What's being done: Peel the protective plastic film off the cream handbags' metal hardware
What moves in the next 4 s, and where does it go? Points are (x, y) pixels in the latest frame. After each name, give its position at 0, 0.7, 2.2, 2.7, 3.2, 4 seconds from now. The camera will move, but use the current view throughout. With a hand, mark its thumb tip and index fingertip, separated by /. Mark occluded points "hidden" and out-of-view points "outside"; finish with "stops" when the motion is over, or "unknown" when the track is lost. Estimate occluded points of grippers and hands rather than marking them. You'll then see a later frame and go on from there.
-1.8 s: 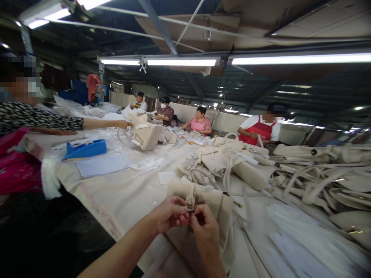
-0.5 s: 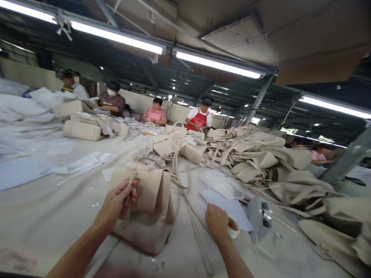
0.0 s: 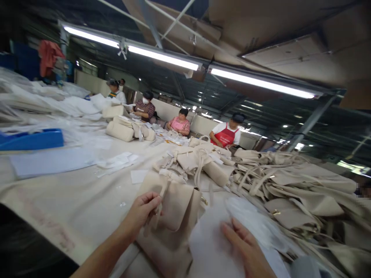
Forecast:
cream handbag with gold clasp: (168, 220) (162, 214) (162, 212) (159, 214) (161, 217) (166, 223)
white tissue wrapping sheet: (213, 239) (126, 217) (108, 223) (85, 233) (135, 225) (196, 228)
left hand: (165, 198)/(160, 206) (157, 206)/(149, 203) (146, 222)/(147, 212) (143, 230)/(148, 218) (150, 215)/(153, 210) (177, 217)/(182, 213)
right hand: (220, 223)/(216, 221) (164, 204)/(163, 199) (157, 199)/(158, 199) unknown

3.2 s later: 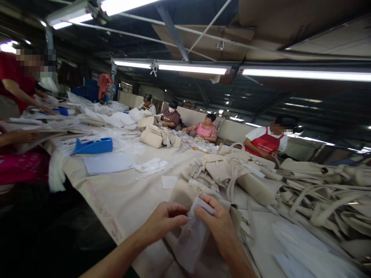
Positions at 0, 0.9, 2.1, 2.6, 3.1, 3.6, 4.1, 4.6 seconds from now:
cream handbag with gold clasp: (197, 228) (203, 235) (202, 232) (204, 229) (200, 228) (196, 226) (197, 228) (202, 242)
white tissue wrapping sheet: (194, 230) (220, 233) (221, 236) (209, 226) (196, 231) (194, 229) (194, 230) (200, 225)
left hand: (186, 223)/(188, 219) (215, 232)/(220, 229) (218, 221)/(214, 213) (214, 217)/(207, 217) (204, 215)/(202, 216) (197, 204)/(190, 202) (202, 207)/(201, 208) (205, 217)/(199, 208)
right hand: (197, 206)/(197, 199) (220, 239)/(214, 235) unknown

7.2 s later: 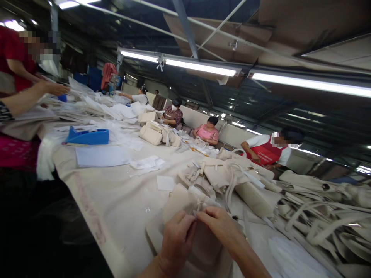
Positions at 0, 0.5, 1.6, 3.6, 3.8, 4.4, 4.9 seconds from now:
cream handbag with gold clasp: (190, 233) (190, 236) (194, 236) (197, 215) (200, 202) (206, 217) (210, 229)
white tissue wrapping sheet: (194, 220) (188, 248) (185, 254) (187, 170) hidden hidden hidden
right hand: (198, 214)/(208, 227) (195, 218)/(196, 224) (200, 218)/(194, 211) (226, 162)/(222, 169) (260, 155)/(247, 156) unknown

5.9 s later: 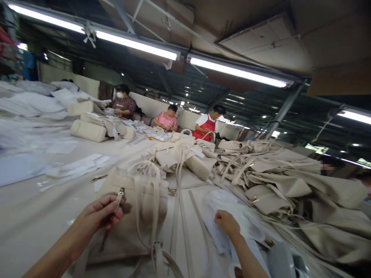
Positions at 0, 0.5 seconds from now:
cream handbag with gold clasp: (130, 220) (121, 230)
small white tissue piece: (219, 225) (109, 269)
left hand: (124, 201)/(124, 205) (115, 217)/(108, 225)
right hand: (219, 220)/(218, 220) (108, 256)/(113, 266)

